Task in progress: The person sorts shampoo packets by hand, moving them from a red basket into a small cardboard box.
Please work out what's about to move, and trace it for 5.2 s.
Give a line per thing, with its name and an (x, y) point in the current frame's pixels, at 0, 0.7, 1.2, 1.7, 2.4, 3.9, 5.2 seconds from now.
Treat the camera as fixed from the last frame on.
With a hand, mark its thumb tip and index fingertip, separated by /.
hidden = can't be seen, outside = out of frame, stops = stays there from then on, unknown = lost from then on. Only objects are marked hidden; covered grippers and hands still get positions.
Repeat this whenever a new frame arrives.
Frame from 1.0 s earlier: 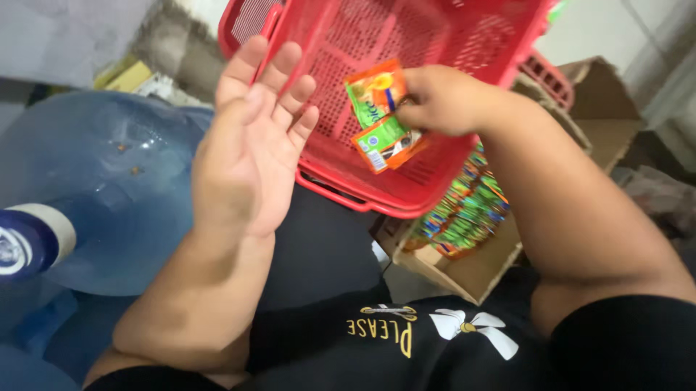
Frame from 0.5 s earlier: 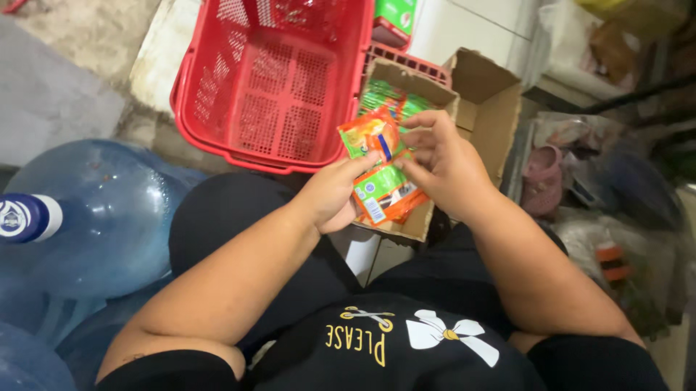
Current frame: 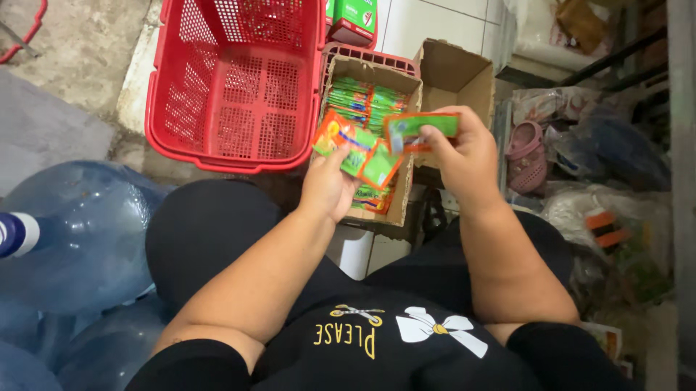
green and orange shampoo packet: (355, 150) (360, 156) (327, 136) (343, 134) (360, 164) (349, 133) (338, 132)
green and orange shampoo packet: (422, 130) (396, 156) (376, 203) hidden hidden hidden hidden
green and orange shampoo packet: hidden hidden hidden hidden (394, 160) (372, 150) hidden
left hand: (346, 146)/(353, 132) (375, 159)/(373, 136) (330, 125)/(330, 114) (347, 143)/(346, 121) (371, 162)/(365, 142) (352, 134)/(363, 127) (320, 131)/(334, 122)
right hand: (423, 130)/(428, 119) (435, 138)/(424, 115) (399, 203)/(398, 198) (395, 196)/(397, 191) (401, 167)/(405, 138) (389, 168)/(377, 158) (380, 179)/(381, 174)

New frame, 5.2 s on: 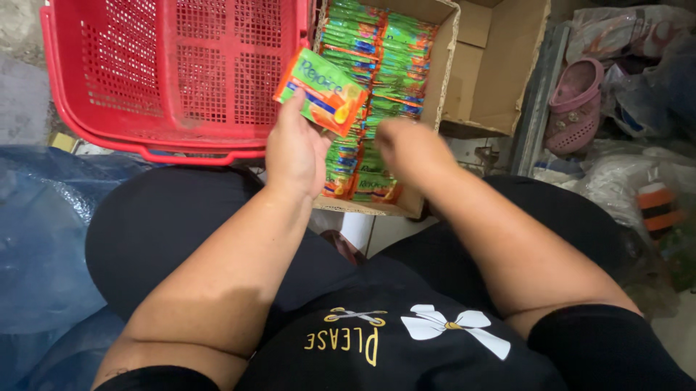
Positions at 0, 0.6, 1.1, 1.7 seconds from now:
green and orange shampoo packet: (322, 91) (357, 161) hidden hidden
left hand: (297, 93)/(316, 77) (273, 84)/(277, 64) (274, 88)/(276, 67) (279, 89)/(281, 70)
right hand: (380, 144)/(382, 137) (378, 159)/(374, 151) (379, 185)/(374, 160) (363, 140)/(390, 91)

